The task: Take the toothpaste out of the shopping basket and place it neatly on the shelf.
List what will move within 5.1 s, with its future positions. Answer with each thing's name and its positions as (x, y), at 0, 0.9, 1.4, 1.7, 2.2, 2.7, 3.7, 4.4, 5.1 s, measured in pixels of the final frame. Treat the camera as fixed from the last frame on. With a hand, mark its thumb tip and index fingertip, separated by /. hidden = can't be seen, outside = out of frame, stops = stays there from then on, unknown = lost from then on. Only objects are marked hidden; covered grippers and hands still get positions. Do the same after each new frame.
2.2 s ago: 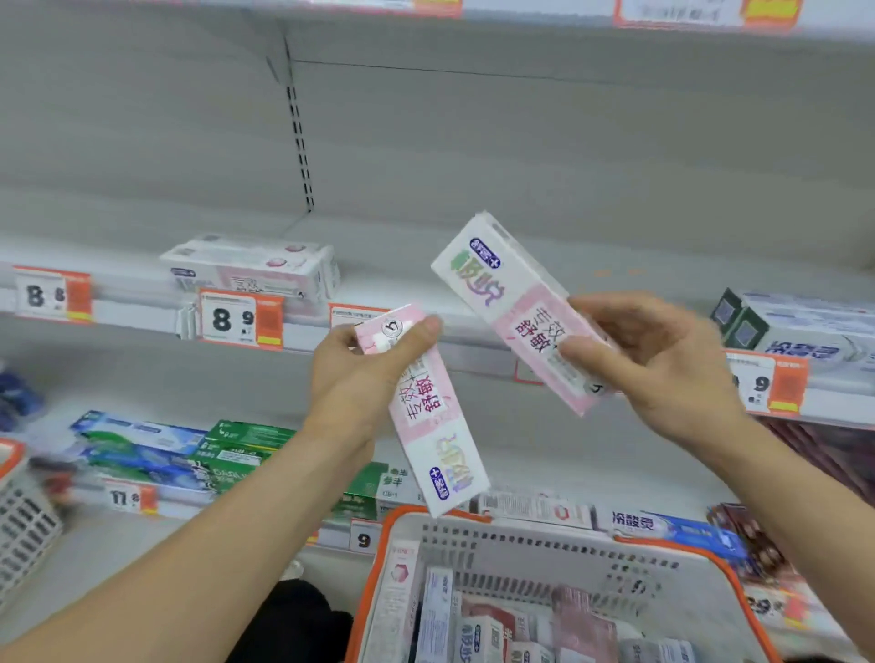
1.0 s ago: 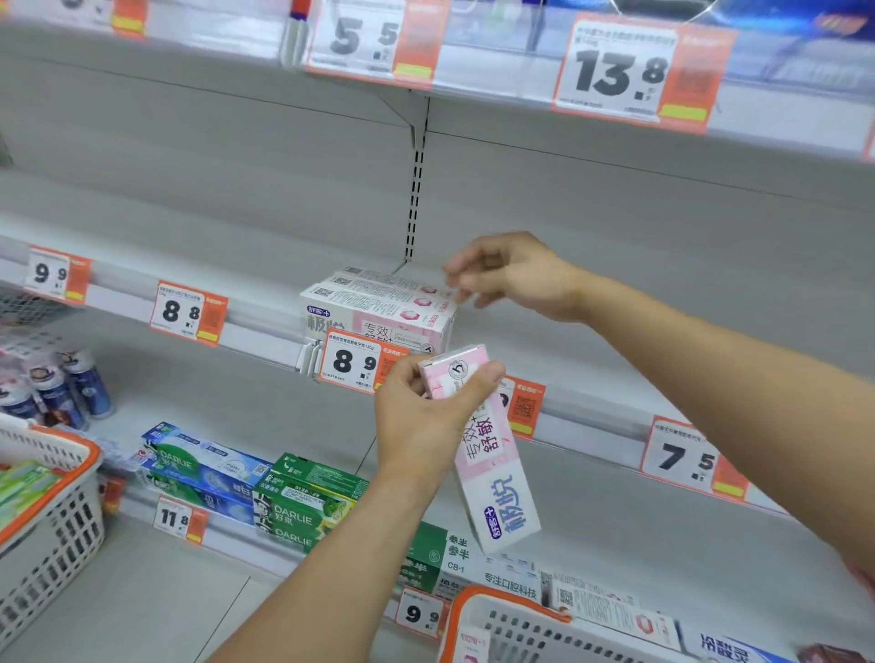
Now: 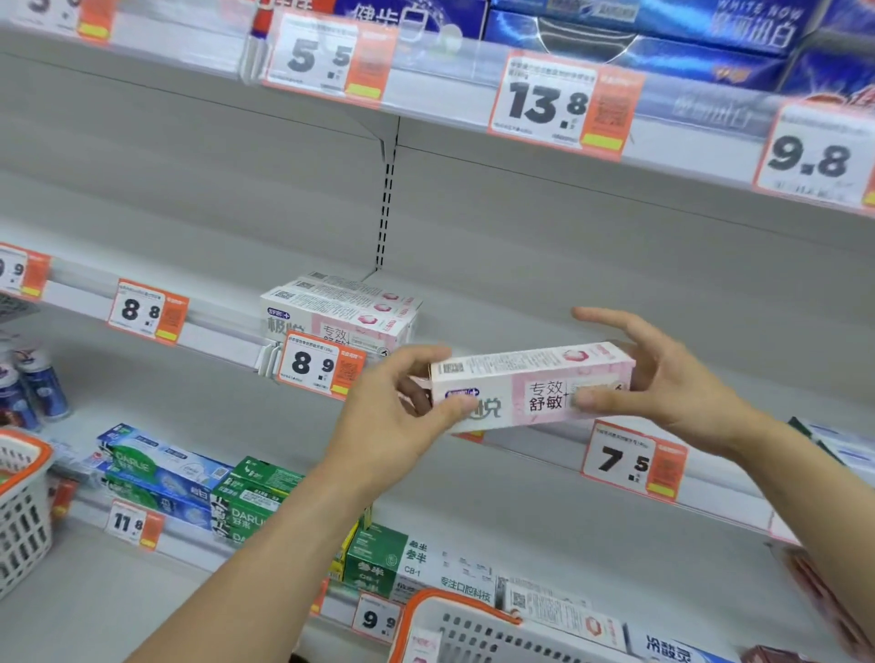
pink and white toothpaste box: (530, 387) (368, 273) stops
left hand: (473, 400)/(451, 354) (412, 370)/(400, 326) (413, 364)/(404, 324) (487, 400)/(477, 387) outside outside outside outside outside
right hand: (586, 404)/(570, 327) (394, 285)/(398, 269) (408, 286)/(404, 279) (508, 355)/(505, 352) outside outside outside outside outside

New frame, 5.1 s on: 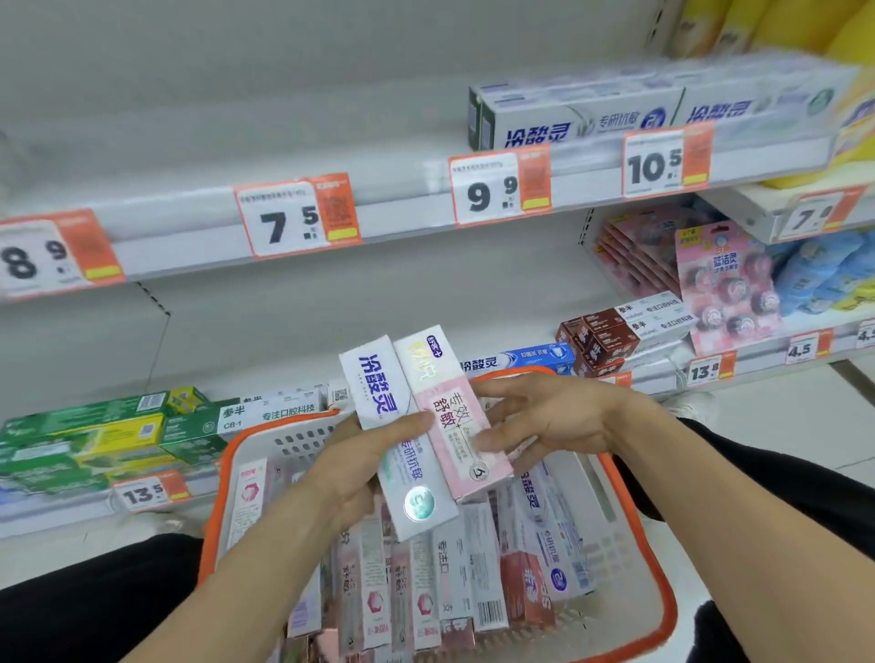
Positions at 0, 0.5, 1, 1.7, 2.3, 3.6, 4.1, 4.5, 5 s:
pink and white toothpaste box: (453, 411) (57, 303) outside outside outside hidden hidden hidden hidden
white toothpaste box with blue lettering and green seal: (398, 437) outside outside outside outside (669, 4) (687, 60) (676, 60) (674, 64)
left hand: (436, 429)/(430, 407) (102, 329)/(124, 290) outside outside outside (687, 71)/(644, 10) (689, 102)/(626, 61) (682, 105)/(622, 55) (684, 101)/(623, 53)
right hand: (481, 448)/(448, 402) (143, 384)/(141, 290) outside outside (26, 222)/(51, 207) (719, 2)/outside (722, 53)/(702, 39) (699, 60)/(679, 48) (701, 61)/(689, 59)

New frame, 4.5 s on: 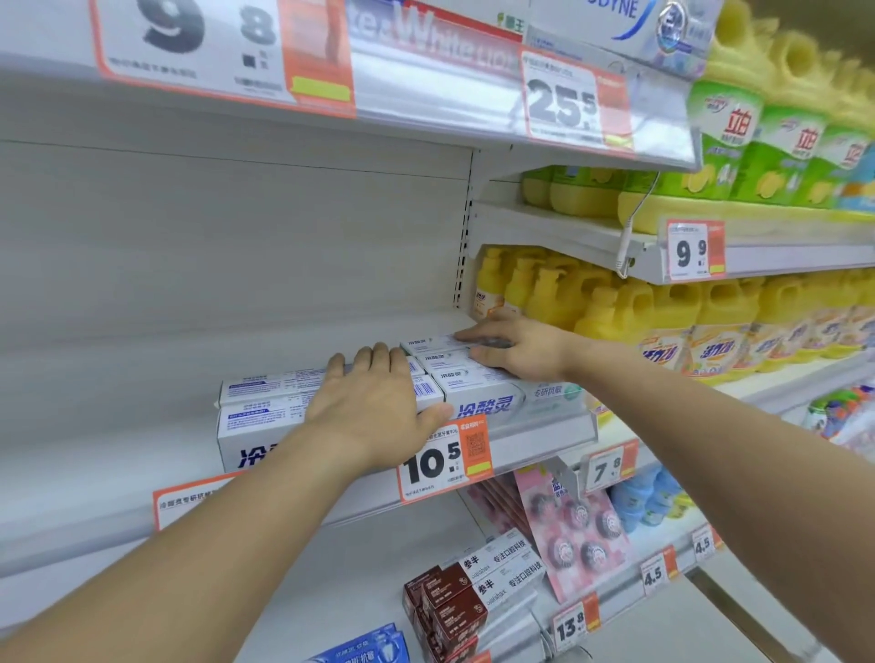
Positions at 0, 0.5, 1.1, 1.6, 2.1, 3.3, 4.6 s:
left hand: (449, 401)/(399, 344) (449, 399)/(398, 343) (378, 543)/(383, 510) outside outside outside outside
right hand: (468, 348)/(455, 332) (470, 350)/(465, 341) (416, 533)/(402, 544) outside outside outside outside

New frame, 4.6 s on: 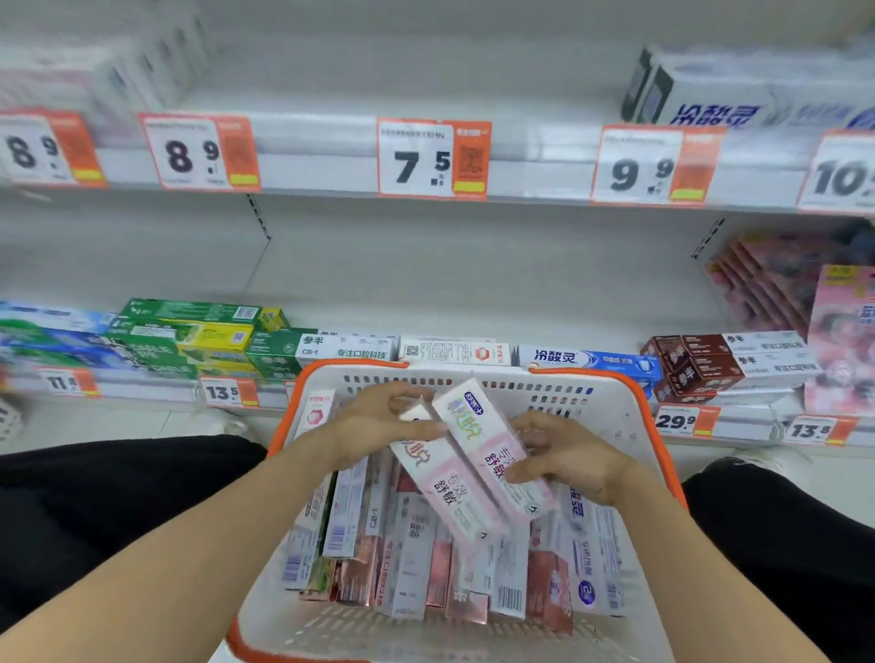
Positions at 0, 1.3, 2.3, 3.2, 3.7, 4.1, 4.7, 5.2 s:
pink and white toothpaste box: (492, 451) outside outside outside stops
pink and white toothpaste box: (448, 478) (11, 151) (33, 166) outside outside outside outside outside
left hand: (446, 435)/(439, 401) (79, 112)/(137, 136) (129, 134)/(120, 140) outside (112, 123)/(7, 17) (136, 135)/(45, 44) (109, 130)/outside (117, 136)/(9, 18)
right hand: (510, 485)/(500, 441) outside outside (116, 79)/(103, 62) outside (106, 4)/outside (107, 9)/outside outside

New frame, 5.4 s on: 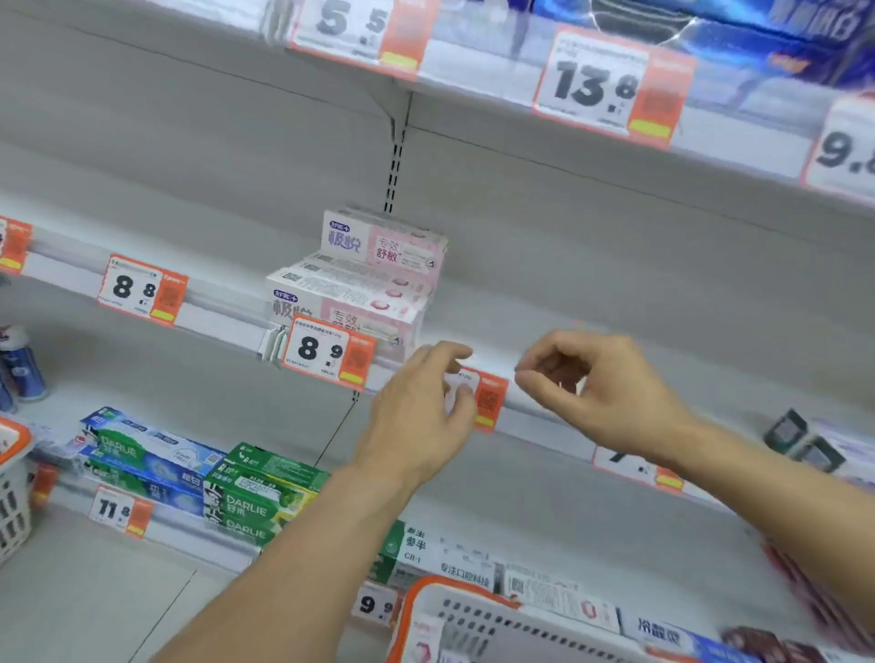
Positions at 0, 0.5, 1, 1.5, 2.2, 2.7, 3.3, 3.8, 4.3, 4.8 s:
red and white SP-1 toothpaste box: hidden outside outside outside outside outside outside outside (697, 655) (610, 530)
left hand: (468, 386)/(474, 351) outside outside outside outside outside outside outside (716, 618)/(677, 599) (604, 462)/(583, 487)
right hand: (521, 380)/(521, 384) outside outside outside outside outside outside outside outside outside/(741, 655)

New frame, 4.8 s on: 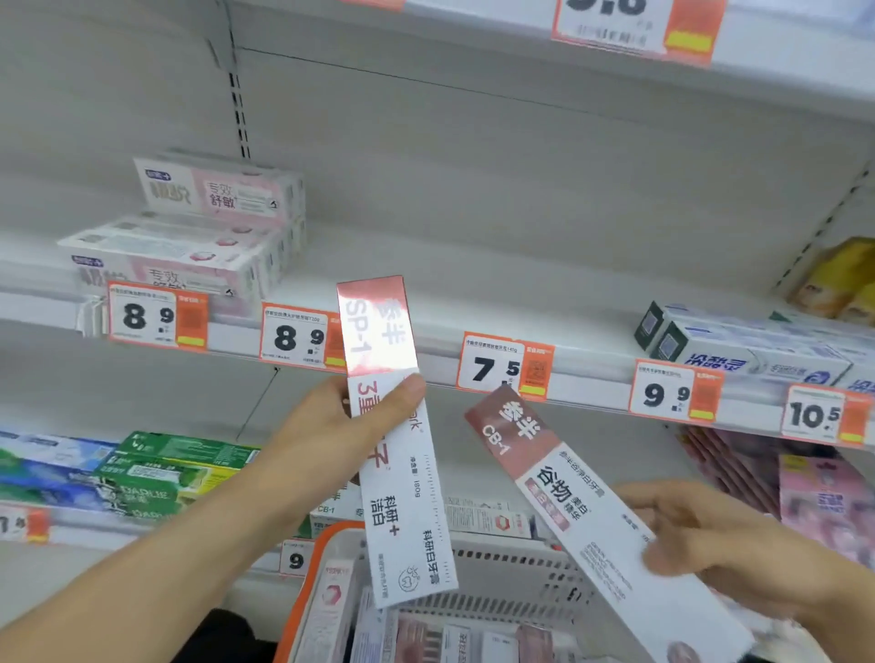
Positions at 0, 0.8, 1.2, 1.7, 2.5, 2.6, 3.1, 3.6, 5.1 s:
rose and white CB-1 toothpaste box: (602, 533) (397, 293) (392, 300) (354, 296) (354, 296) (354, 296) (354, 296) (354, 296) hidden
red and white SP-1 toothpaste box: (396, 440) (341, 396) (352, 382) (396, 341) (569, 287) (569, 302) (574, 312) (574, 330) hidden
left hand: (415, 376)/(413, 405) (374, 337)/(370, 364) (379, 325)/(375, 351) (425, 297)/(423, 304) (457, 331)/(439, 292) (455, 331)/(438, 292) (454, 326)/(438, 291) (458, 329)/(447, 294) outside
right hand: (645, 582)/(572, 529) (423, 301)/(405, 271) (411, 311)/(400, 278) (447, 373)/(436, 328) (597, 305)/(589, 261) (599, 322)/(589, 279) (609, 333)/(597, 293) (591, 353)/(574, 309) outside

